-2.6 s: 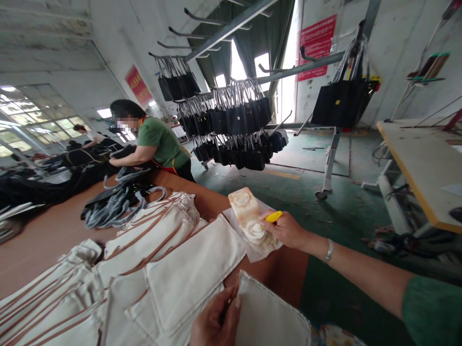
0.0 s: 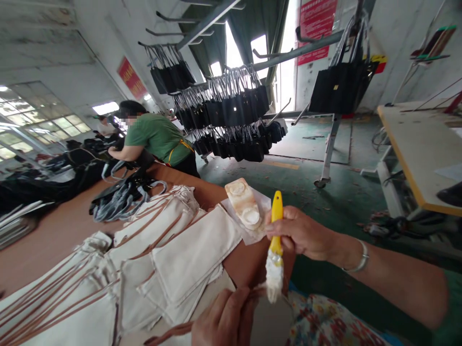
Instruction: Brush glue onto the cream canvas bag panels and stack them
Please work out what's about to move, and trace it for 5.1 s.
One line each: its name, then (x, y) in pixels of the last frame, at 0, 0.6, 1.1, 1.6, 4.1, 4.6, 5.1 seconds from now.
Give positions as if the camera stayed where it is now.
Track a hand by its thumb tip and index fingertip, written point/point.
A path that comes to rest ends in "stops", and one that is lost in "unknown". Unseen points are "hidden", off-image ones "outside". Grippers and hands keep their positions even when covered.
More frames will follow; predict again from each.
yellow-handled glue brush: (276, 245) (310, 214) (270, 235) (242, 236) hidden hidden (268, 245)
cream canvas bag panel: (269, 322) outside outside outside hidden hidden hidden
cream canvas bag panel: hidden (214, 318) (224, 306) (239, 304) outside outside (34, 329)
left hand: (249, 303)/(250, 291) (132, 298)/(141, 312) (210, 260)/(208, 265) (228, 271)/(229, 270) outside (72, 327)/(66, 327) (138, 246)/(140, 240)
right hand: (265, 229)/(269, 236) (308, 201)/(316, 212) (269, 221)/(278, 234) (237, 226)/(241, 235) unknown

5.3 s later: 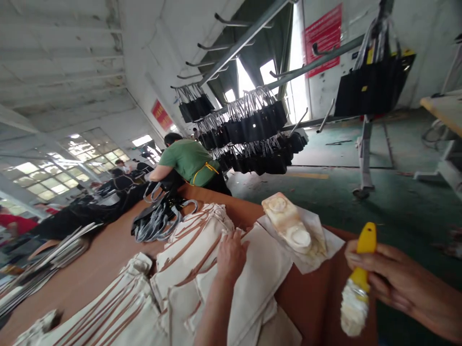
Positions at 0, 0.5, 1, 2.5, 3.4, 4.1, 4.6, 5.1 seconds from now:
yellow-handled glue brush: (360, 279) (419, 283) outside (405, 248) (394, 285) (405, 273) (334, 218) (314, 230)
cream canvas bag panel: (253, 277) (260, 276) (278, 314) outside outside outside outside outside
left hand: (246, 243)/(243, 234) (257, 237)/(252, 237) (252, 278)/(248, 283) (323, 295)/(326, 299) (364, 342)/(355, 329) outside outside (240, 344)/outside
right hand: (349, 255)/(348, 264) (406, 254)/(402, 267) (447, 262)/(434, 276) (401, 232)/(401, 242) (389, 273)/(387, 284) (397, 264)/(400, 279) (331, 218)/(329, 224) (316, 235)/(313, 238)

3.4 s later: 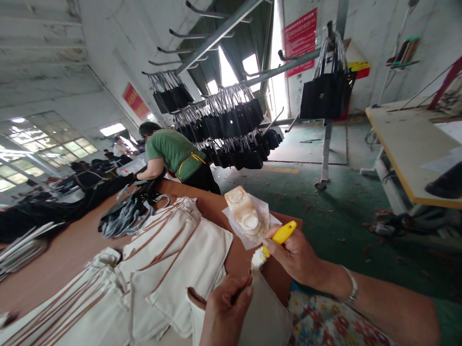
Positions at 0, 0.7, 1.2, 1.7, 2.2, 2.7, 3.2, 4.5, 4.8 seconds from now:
yellow-handled glue brush: (271, 247) (278, 239) (262, 207) (253, 217) (264, 221) (243, 247) (248, 248) hidden hidden
cream canvas bag panel: (249, 315) (258, 328) (192, 293) outside outside outside outside outside hidden
cream canvas bag panel: hidden hidden hidden (220, 311) (226, 320) (241, 319) (251, 318) outside outside
left hand: (254, 285)/(257, 280) (259, 299)/(257, 308) (138, 291)/(168, 315) (185, 306)/(187, 309) (204, 285)/(202, 294) (225, 289)/(227, 286) (240, 298)/(241, 291) outside (97, 293)/(94, 291)
right hand: (269, 240)/(270, 247) (273, 234)/(276, 243) (258, 207)/(259, 211) (254, 220)/(252, 223) (264, 223)/(263, 223) (238, 240)/(242, 246) (246, 236)/(249, 243) unknown

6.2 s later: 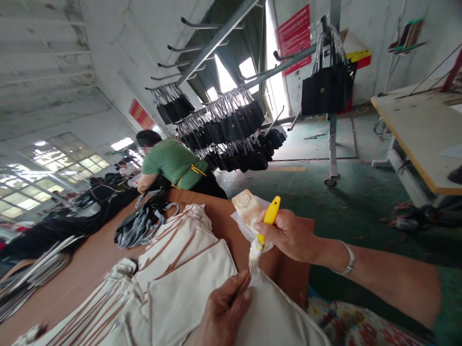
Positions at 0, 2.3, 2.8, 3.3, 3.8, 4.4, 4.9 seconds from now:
yellow-handled glue brush: (263, 232) (264, 218) (275, 222) (275, 250) (270, 269) (280, 261) (283, 254)
cream canvas bag panel: (271, 315) outside stops
cream canvas bag panel: hidden (249, 316) (254, 314) (261, 327) (272, 345) outside outside
left hand: (254, 292)/(257, 275) (225, 297)/(227, 297) (233, 289)/(233, 298) (245, 301)/(247, 295) (258, 315)/(260, 313) (270, 332)/(273, 323) outside
right hand: (260, 225)/(265, 233) (261, 222)/(261, 223) (276, 225)/(274, 226) (269, 242)/(274, 247) (264, 259)/(269, 264) (266, 252)/(274, 259) (276, 239)/(289, 252)

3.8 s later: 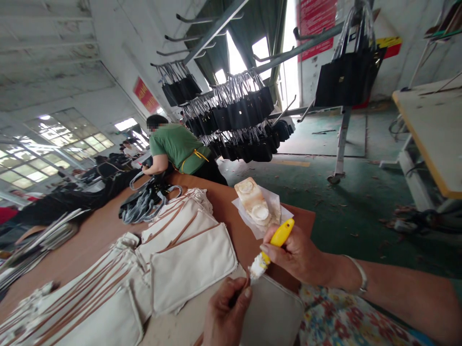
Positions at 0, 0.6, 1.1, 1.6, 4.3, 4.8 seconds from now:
yellow-handled glue brush: (270, 251) (280, 244) (282, 239) (288, 242) (285, 241) (329, 185)
cream canvas bag panel: (269, 315) (275, 321) outside outside (141, 300) hidden
cream canvas bag panel: (192, 264) (192, 264) (192, 264) (192, 264) hidden (213, 299)
left hand: (253, 290)/(254, 290) (264, 307)/(267, 299) (233, 328)/(229, 340) (74, 315)/(67, 317) unknown
right hand: (264, 241)/(269, 246) (267, 235)/(274, 242) (276, 225)/(288, 238) (284, 232)/(289, 239) (278, 234)/(287, 242) (327, 171)/(336, 186)

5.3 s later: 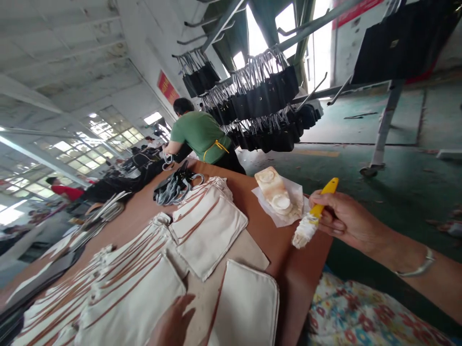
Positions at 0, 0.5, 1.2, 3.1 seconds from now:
yellow-handled glue brush: (315, 212) (286, 229) (269, 242) (295, 230)
cream canvas bag panel: (244, 308) (251, 303) (275, 298) (133, 287)
right hand: (312, 199)/(322, 211) (282, 218)/(290, 226) (265, 229)/(271, 238) (293, 221)/(293, 225)

